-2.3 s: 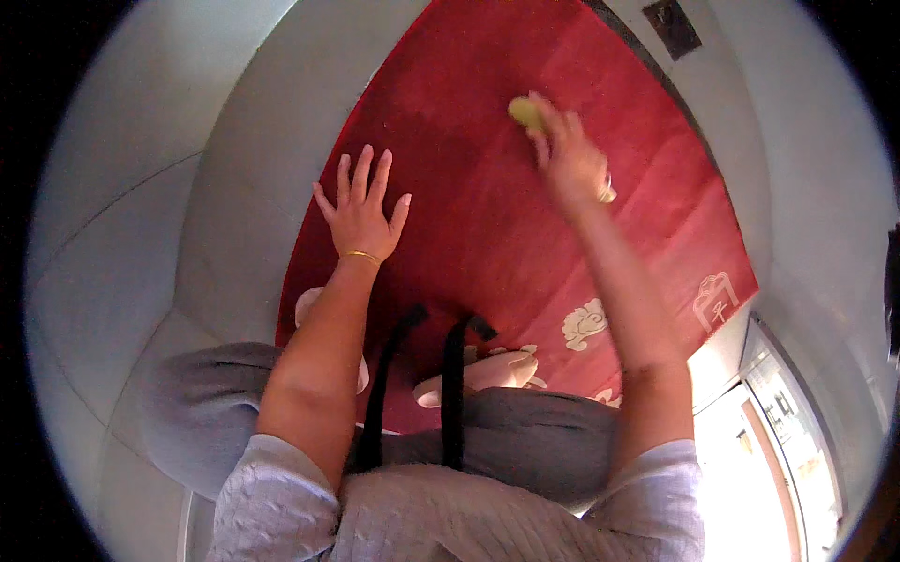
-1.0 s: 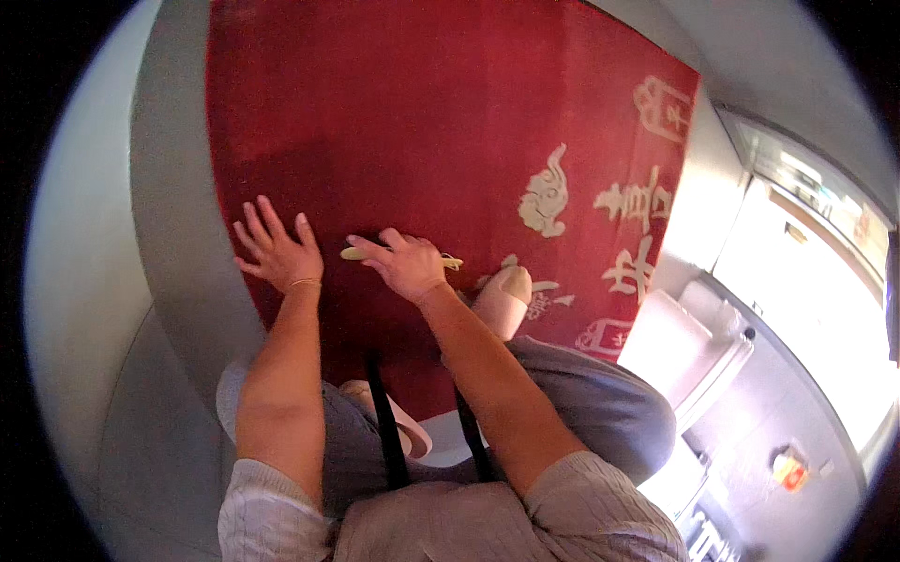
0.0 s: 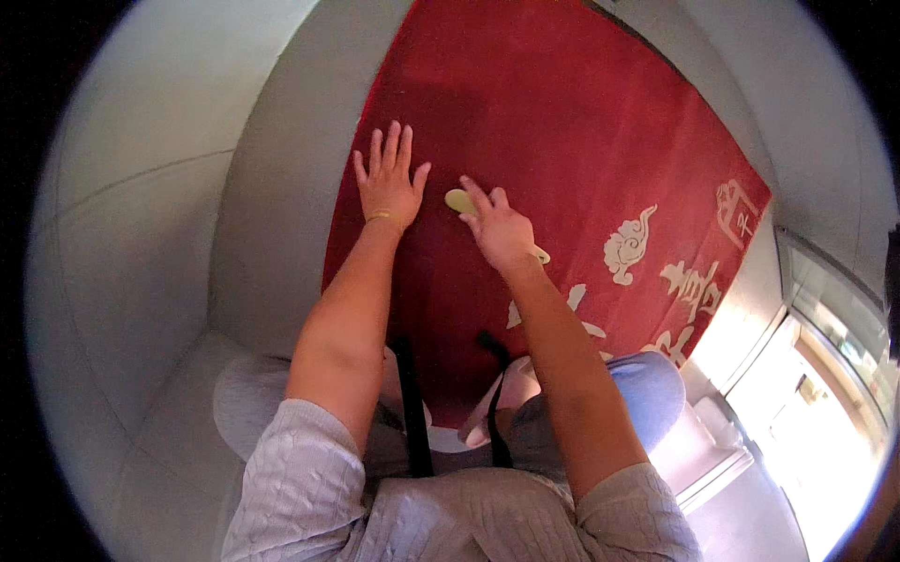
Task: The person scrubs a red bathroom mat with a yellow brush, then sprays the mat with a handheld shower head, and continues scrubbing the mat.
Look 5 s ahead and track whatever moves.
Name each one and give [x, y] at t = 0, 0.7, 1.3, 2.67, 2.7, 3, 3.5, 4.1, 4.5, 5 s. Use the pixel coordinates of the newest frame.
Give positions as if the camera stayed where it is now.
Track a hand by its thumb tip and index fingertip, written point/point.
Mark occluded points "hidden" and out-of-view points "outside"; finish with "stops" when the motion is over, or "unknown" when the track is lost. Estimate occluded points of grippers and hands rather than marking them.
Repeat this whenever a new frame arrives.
yellow scrub brush: [494, 225] [440, 198] [455, 155] [413, 154] [436, 135] [457, 109] [447, 128] [423, 188] [403, 181] [452, 167]
left hand: [420, 162]/[402, 127] [401, 217]/[381, 184] [404, 218]/[373, 188] [407, 220]/[376, 187] [406, 220]/[375, 187] [410, 219]/[379, 186] [408, 218]/[374, 187] [407, 226]/[367, 196] stops
right hand: [465, 215]/[466, 175] [409, 187]/[412, 157] [423, 148]/[447, 132] [389, 141]/[395, 123] [406, 128]/[411, 111] [429, 99]/[434, 73] [424, 128]/[430, 116] [400, 186]/[393, 173] [378, 186]/[358, 185] [428, 170]/[417, 156]

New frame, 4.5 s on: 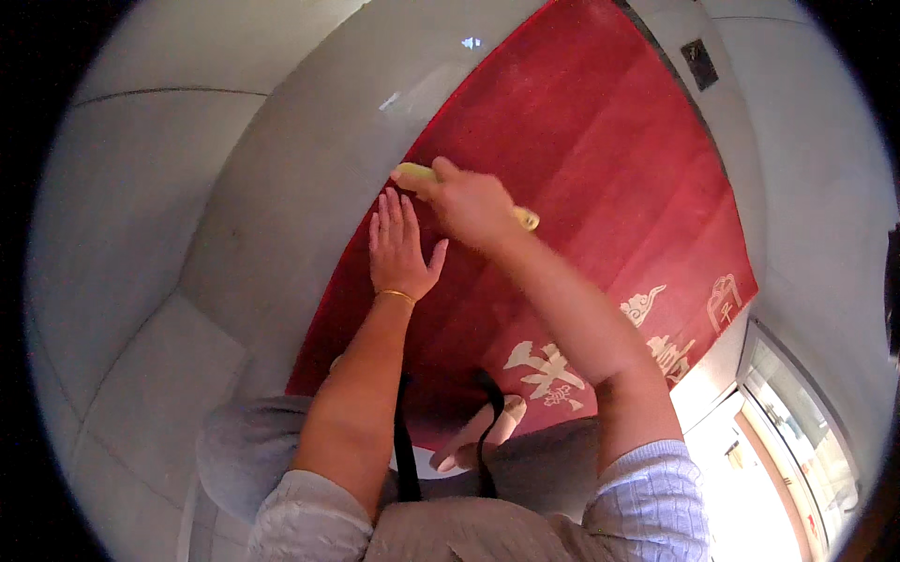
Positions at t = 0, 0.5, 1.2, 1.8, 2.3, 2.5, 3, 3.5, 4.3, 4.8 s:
yellow scrub brush: [463, 195] [518, 199] [533, 230] [550, 305] [553, 325] [621, 238] [645, 250] [615, 265] [655, 318] [626, 336]
left hand: [441, 239]/[403, 194] [448, 236]/[409, 188] [426, 224]/[410, 184] [426, 225]/[411, 187] unknown
right hand: [435, 191]/[409, 179] [493, 193]/[484, 172] [517, 215]/[522, 203] [539, 304]/[531, 285] [542, 322]/[523, 304] [601, 225]/[613, 223] [631, 229]/[642, 227] [602, 257]/[599, 248] [654, 298]/[653, 287] [622, 323]/[621, 323]

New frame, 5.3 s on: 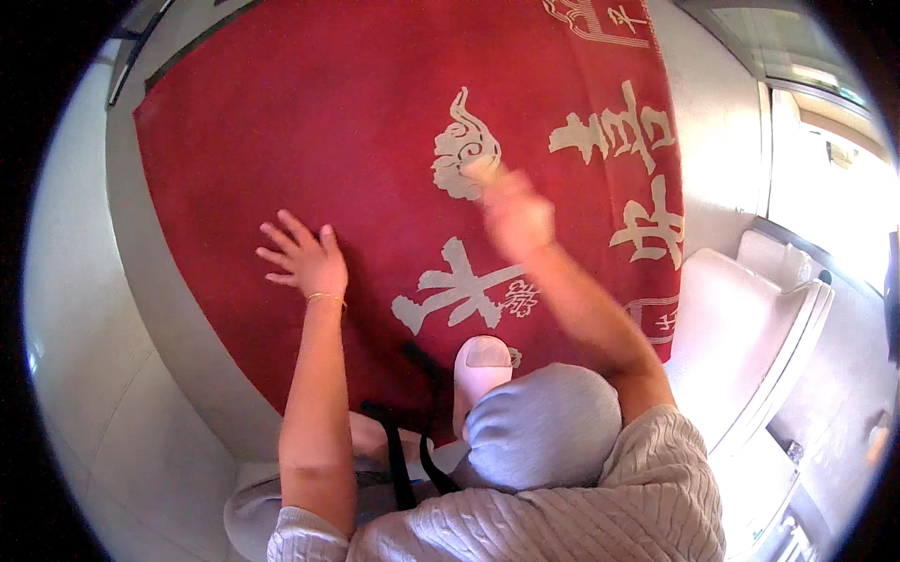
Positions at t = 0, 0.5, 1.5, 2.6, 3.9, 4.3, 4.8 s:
yellow scrub brush: [508, 201] [573, 154] [656, 104] [558, 153] [670, 217] [563, 236] [570, 225]
left hand: [323, 227]/[280, 213] [431, 213]/[363, 146] unknown
right hand: [492, 200]/[498, 197] [563, 144]/[559, 132] [647, 96]/[653, 88] [560, 143]/[561, 130] [655, 195]/[643, 201] [549, 230]/[547, 207] [554, 219]/[559, 190]

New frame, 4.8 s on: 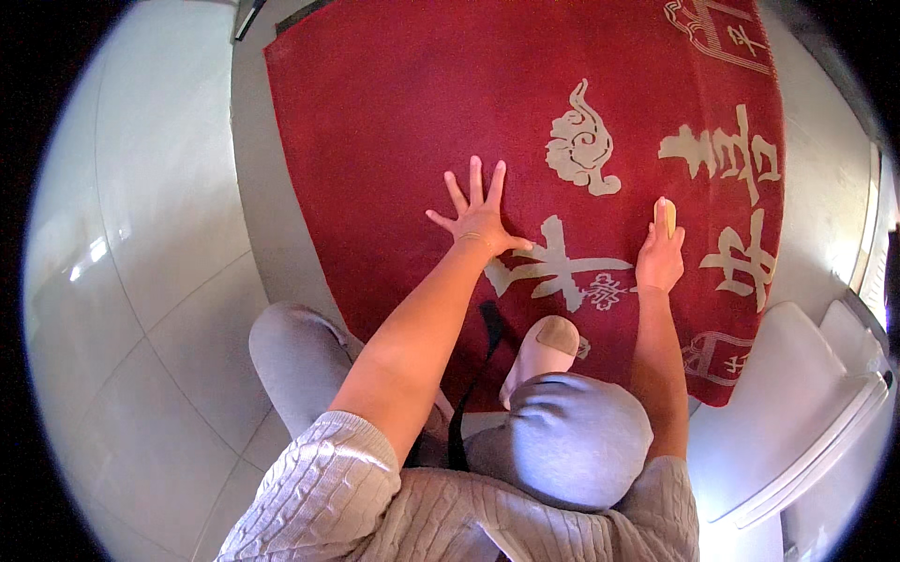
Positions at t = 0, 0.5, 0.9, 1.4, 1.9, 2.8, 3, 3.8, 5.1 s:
yellow scrub brush: [665, 236] [655, 288] [622, 280] [627, 224] [630, 232] [671, 255] [662, 266] [695, 298] [662, 354]
right hand: [652, 226]/[661, 199] [642, 300]/[677, 265] [618, 299]/[624, 261] [633, 241]/[628, 229] [633, 252]/[612, 228] [668, 259]/[665, 245] [664, 280]/[655, 258] [688, 296]/[698, 280] [655, 356]/[655, 346]

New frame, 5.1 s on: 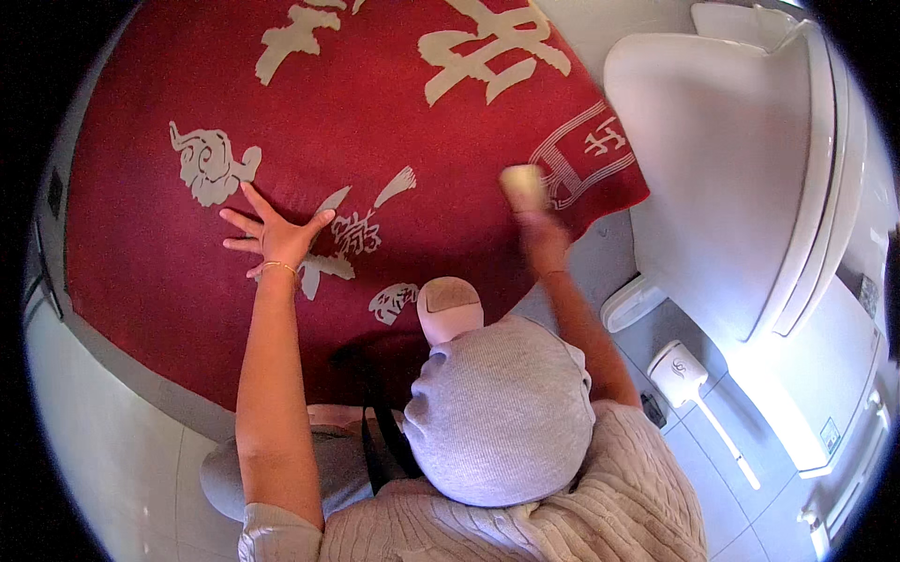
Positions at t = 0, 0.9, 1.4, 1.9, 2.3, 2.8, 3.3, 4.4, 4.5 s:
yellow scrub brush: [533, 211] [477, 250] [481, 246] [398, 235] [252, 213] [207, 291] [202, 279] [309, 332] [326, 333]
left hand: [331, 215]/[243, 184] [319, 257]/[243, 217] [356, 258]/[267, 224] [353, 269]/[276, 232] [327, 305]/[254, 299] [330, 333]/[273, 344] [356, 347]/[318, 378] [334, 366]/[319, 383] [336, 367]/[320, 382]
right hand: [525, 220]/[518, 210] [484, 257]/[475, 238] [475, 262]/[464, 240] [415, 242]/[383, 248] [270, 221]/[263, 221] [217, 294]/[208, 297] [211, 279]/[198, 291] [302, 340]/[295, 341] [318, 340]/[312, 339]

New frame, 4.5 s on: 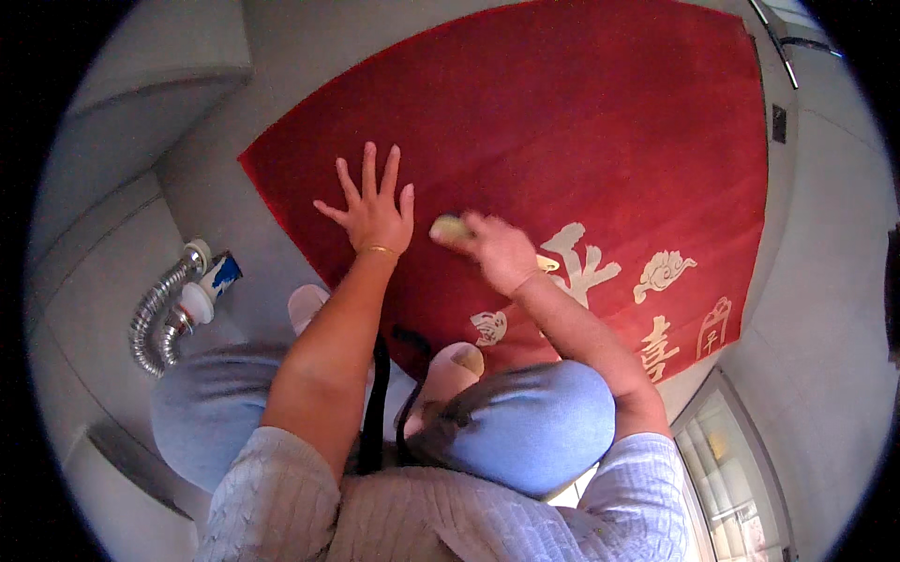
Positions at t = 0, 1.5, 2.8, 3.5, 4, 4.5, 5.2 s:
yellow scrub brush: [491, 243] [325, 168] [360, 137] [273, 178] [272, 209] [287, 194] [381, 292]
left hand: [406, 186]/[393, 147] [419, 187]/[403, 149] [367, 122]/[346, 80] [283, 161]/[272, 122] [290, 192]/[274, 155] [307, 183]/[304, 139] [408, 283]/[443, 267]
right hand: [484, 222]/[475, 198] [341, 110]/[359, 102] [538, 157]/[534, 122] unknown

